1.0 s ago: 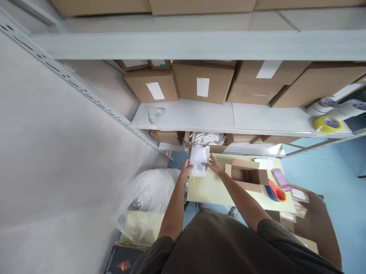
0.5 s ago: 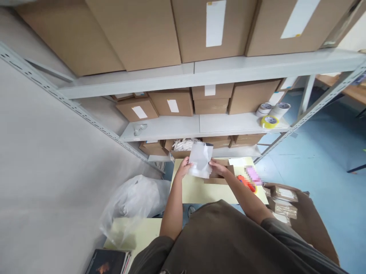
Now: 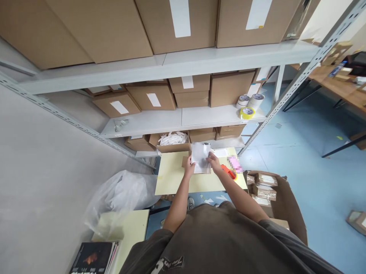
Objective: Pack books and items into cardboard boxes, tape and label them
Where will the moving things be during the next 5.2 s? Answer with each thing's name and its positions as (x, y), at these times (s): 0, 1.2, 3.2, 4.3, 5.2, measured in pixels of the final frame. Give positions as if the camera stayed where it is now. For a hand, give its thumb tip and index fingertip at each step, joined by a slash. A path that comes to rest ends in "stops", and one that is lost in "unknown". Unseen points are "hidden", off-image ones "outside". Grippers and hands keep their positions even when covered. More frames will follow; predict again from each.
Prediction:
white padded pouch: (201, 157) (200, 157) (200, 167) (199, 165) hidden
left hand: (196, 162)/(193, 155) (199, 167)/(199, 159) (195, 173)/(196, 170) (188, 179)/(192, 168) (190, 167)/(192, 158)
right hand: (206, 158)/(207, 152) (199, 156)/(202, 155) (200, 173)/(201, 166) (206, 170)/(208, 161) (207, 167)/(205, 158)

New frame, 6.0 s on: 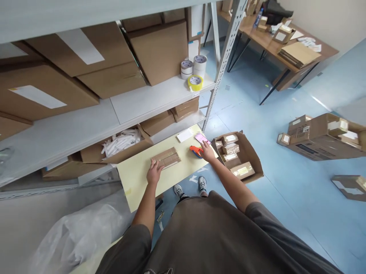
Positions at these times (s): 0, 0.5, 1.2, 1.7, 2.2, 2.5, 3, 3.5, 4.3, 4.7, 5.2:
small cardboard box: (166, 159) (166, 158) (165, 163) (162, 166) (161, 166) (161, 166) (161, 166) (161, 166) (166, 162) (168, 161) (160, 163)
orange and blue tape dispenser: (197, 151) (196, 150) (168, 158) (166, 161) (164, 162) (167, 159) (165, 160) (165, 159) (178, 153) (195, 145) (184, 153)
left hand: (164, 166)/(159, 160) (162, 166)/(158, 161) (163, 169)/(158, 162) (154, 163)/(155, 161) (155, 162)/(157, 163) (148, 165)/(151, 165) (143, 170)/(147, 171) unknown
right hand: (200, 150)/(199, 143) (197, 156)/(196, 152) (172, 162)/(172, 155) (168, 164)/(170, 159) (166, 165)/(170, 160) (168, 163)/(173, 158) (165, 164)/(171, 158) (164, 164)/(170, 158) (175, 157)/(183, 152) (192, 147)/(198, 143) (181, 154)/(190, 152)

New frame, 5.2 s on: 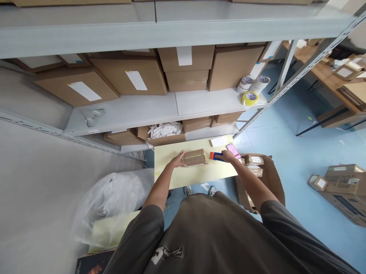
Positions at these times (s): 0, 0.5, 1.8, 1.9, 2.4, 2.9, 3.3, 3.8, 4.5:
small cardboard box: (194, 158) hidden (212, 161) (211, 161) (198, 162) (196, 161) (211, 162) (207, 161) (193, 161)
orange and blue tape dispenser: (218, 156) (196, 155) (238, 159) (237, 159) (204, 160) (198, 160) (229, 162) (232, 162) (199, 157)
right hand: (215, 156)/(222, 157) (192, 156)/(200, 154) (234, 160)/(241, 160) (236, 161)/(243, 161) (202, 159)/(209, 160) (194, 162)/(203, 159) (227, 162)/(234, 161) (231, 161)/(237, 161) (197, 158)/(204, 155)

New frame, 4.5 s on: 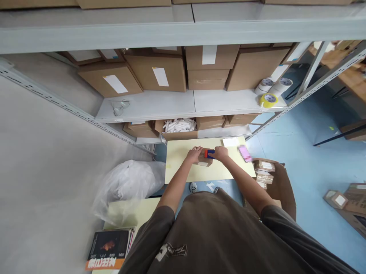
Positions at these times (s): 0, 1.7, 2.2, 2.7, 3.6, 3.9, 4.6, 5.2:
small cardboard box: (204, 158) (203, 156) (207, 146) (208, 150) (207, 153) stops
orange and blue tape dispenser: (210, 154) (233, 161) stops
left hand: (199, 164)/(204, 147) (202, 153)/(196, 148) (207, 155)/(201, 144) (206, 161)/(202, 154) unknown
right hand: (209, 154)/(215, 152) (211, 153)/(210, 157) (214, 150)/(214, 149) (214, 162)/(215, 154) (230, 150)/(229, 143) (230, 150)/(228, 143) (229, 140)/(226, 140) (231, 138)/(230, 139)

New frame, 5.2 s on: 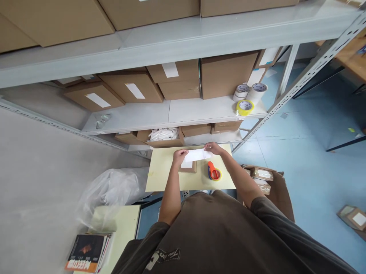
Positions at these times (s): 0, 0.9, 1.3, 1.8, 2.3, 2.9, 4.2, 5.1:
white shipping label: (194, 155) (188, 154) (183, 154) (171, 155) (166, 155) (175, 165) (176, 146) (133, 155)
left hand: (189, 151)/(189, 153) (182, 152)/(182, 152) (183, 159)/(181, 161) (171, 161)/(173, 160) (167, 160)/(170, 158) (181, 165)/(183, 164) (171, 147)/(173, 148) (136, 158)/(138, 159)
right hand: (204, 150)/(205, 150) (211, 151)/(209, 152) (209, 153)/(205, 148) (174, 162)/(179, 163) (172, 164)/(176, 166) (179, 166)/(181, 167) (202, 159)/(207, 159) (152, 144)/(157, 148)

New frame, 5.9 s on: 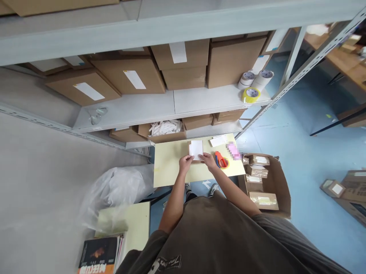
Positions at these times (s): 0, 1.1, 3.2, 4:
small cardboard box: (196, 152) (196, 151) (187, 147) (274, 174)
left hand: (194, 156)/(193, 159) (196, 159)/(196, 160) (186, 157)/(180, 146) (270, 169)/(273, 167)
right hand: (198, 155)/(201, 158) (202, 160)/(205, 156) (192, 158)/(194, 149) (275, 179)/(277, 179)

